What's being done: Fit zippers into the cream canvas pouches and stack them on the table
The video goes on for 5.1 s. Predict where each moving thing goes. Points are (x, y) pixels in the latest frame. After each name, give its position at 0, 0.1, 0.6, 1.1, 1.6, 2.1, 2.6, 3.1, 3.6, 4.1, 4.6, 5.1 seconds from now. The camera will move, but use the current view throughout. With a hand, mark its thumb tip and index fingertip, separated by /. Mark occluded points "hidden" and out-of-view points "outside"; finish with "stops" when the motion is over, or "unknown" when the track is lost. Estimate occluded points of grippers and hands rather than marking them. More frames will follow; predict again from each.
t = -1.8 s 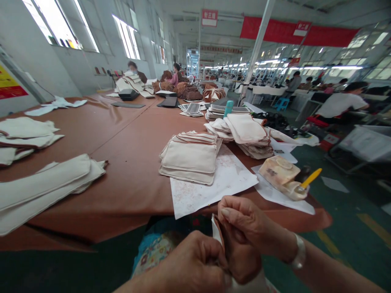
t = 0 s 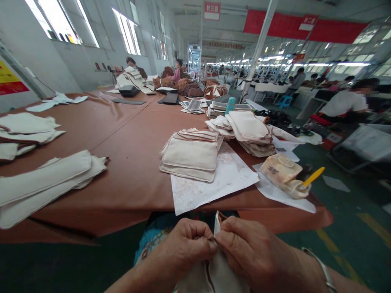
cream canvas pouch with brown trim: (214, 269) (214, 269) (218, 278) (213, 268) (212, 271) (214, 274) (214, 271) (216, 269) (217, 269) (214, 270) (217, 271) (210, 258)
left hand: (217, 250)/(209, 255) (217, 251)/(209, 256) (218, 263)/(209, 269) (215, 272)/(210, 257) (217, 268)/(211, 258) (217, 273)/(213, 259) (209, 255)/(210, 260) (208, 260)/(207, 262) (211, 261)/(207, 261) (212, 256)/(203, 257) (210, 263)/(205, 262) (210, 241)/(212, 247)
right hand: (227, 246)/(214, 246) (227, 248)/(215, 250) (229, 249)/(223, 261) (232, 263)/(221, 237) (231, 257)/(220, 242) (228, 251)/(217, 245) (222, 249)/(222, 251) (222, 241)/(219, 252) (219, 232)/(221, 244) (221, 245)/(219, 255) (211, 234)/(219, 245) (216, 225)/(218, 238)

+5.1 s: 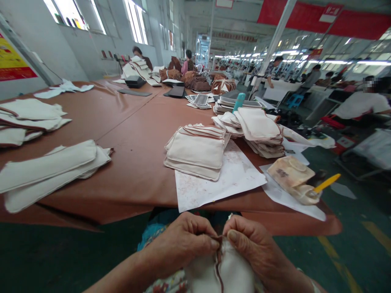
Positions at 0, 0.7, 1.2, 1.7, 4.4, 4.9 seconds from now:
cream canvas pouch with brown trim: (220, 269) (216, 264) (220, 268) (228, 271) (209, 222) (231, 243)
left hand: (220, 249)/(221, 256) (223, 240)/(215, 255) (227, 251)/(220, 259) (227, 250)/(219, 259) (301, 240)/(279, 239) (236, 205)/(233, 183)
right hand: (228, 233)/(228, 246) (230, 248)/(220, 249) (235, 267)/(230, 227) (237, 246)/(243, 260) unknown

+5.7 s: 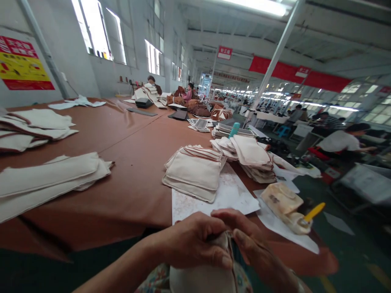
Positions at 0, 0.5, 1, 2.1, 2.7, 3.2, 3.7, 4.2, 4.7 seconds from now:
cream canvas pouch with brown trim: (206, 270) (209, 269) (219, 262) (226, 266) (225, 271) (228, 272) (232, 277) (233, 277) (235, 278)
left hand: (240, 273)/(225, 261) (226, 259)/(214, 245) (220, 240)/(220, 242) (230, 240)/(221, 243) (223, 252)/(225, 253) (237, 242)/(225, 251) (236, 246)/(223, 255) (238, 248)/(225, 259) (239, 251)/(222, 257)
right hand: (234, 232)/(221, 220) (224, 246)/(223, 247) (227, 242)/(228, 243) (228, 237)/(230, 242) (236, 250)/(232, 259) (249, 239)/(234, 241) (251, 265)/(241, 265) (243, 264)/(245, 273) (242, 253)/(250, 269)

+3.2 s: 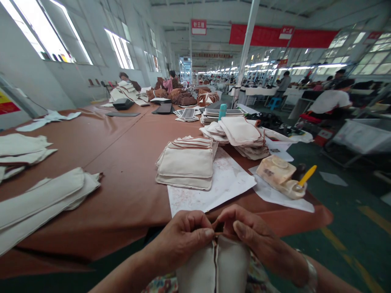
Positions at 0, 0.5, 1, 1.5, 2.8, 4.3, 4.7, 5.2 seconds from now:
cream canvas pouch with brown trim: (215, 262) (216, 267) (216, 269) (217, 268) (215, 266) (243, 123) stops
left hand: (218, 233)/(211, 242) (217, 238)/(207, 248) (218, 239)/(209, 251) (221, 241)/(206, 250) (214, 245)/(214, 249) (197, 162)/(198, 155) (205, 148)/(203, 147) (197, 157)/(196, 159)
right hand: (231, 227)/(219, 230) (231, 255)/(226, 253) (224, 254)/(230, 260) (222, 243)/(235, 254) (223, 241)/(224, 244) (249, 135)/(248, 136) (222, 182)/(220, 181) (223, 177)/(220, 178)

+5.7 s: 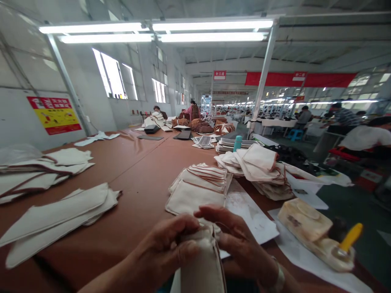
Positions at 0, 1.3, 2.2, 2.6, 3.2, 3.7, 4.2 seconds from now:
cream canvas pouch with brown trim: (199, 260) hidden outside outside outside outside outside

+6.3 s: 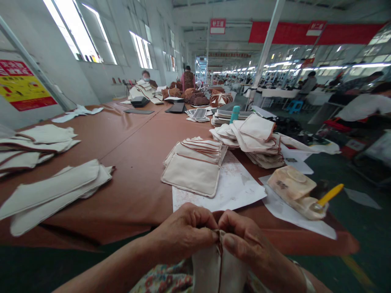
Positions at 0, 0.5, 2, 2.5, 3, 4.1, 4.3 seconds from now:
cream canvas pouch with brown trim: (218, 265) (219, 264) (222, 264) (222, 230) (246, 119) (244, 125) (244, 125)
cream canvas pouch with brown trim: (191, 174) (191, 174) (191, 174) (191, 174) (191, 174) (184, 195) (188, 218)
left hand: (219, 240)/(217, 247) (215, 238)/(216, 249) (222, 220)/(218, 247) (210, 220)/(208, 237) (191, 177)/(189, 166) (187, 204)/(191, 205) (186, 220)/(184, 223)
right hand: (220, 240)/(223, 243) (222, 235)/(223, 241) (233, 240)/(240, 253) (219, 263)/(208, 233) (268, 117)/(265, 119) (203, 205)/(191, 183) (199, 224)/(185, 199)

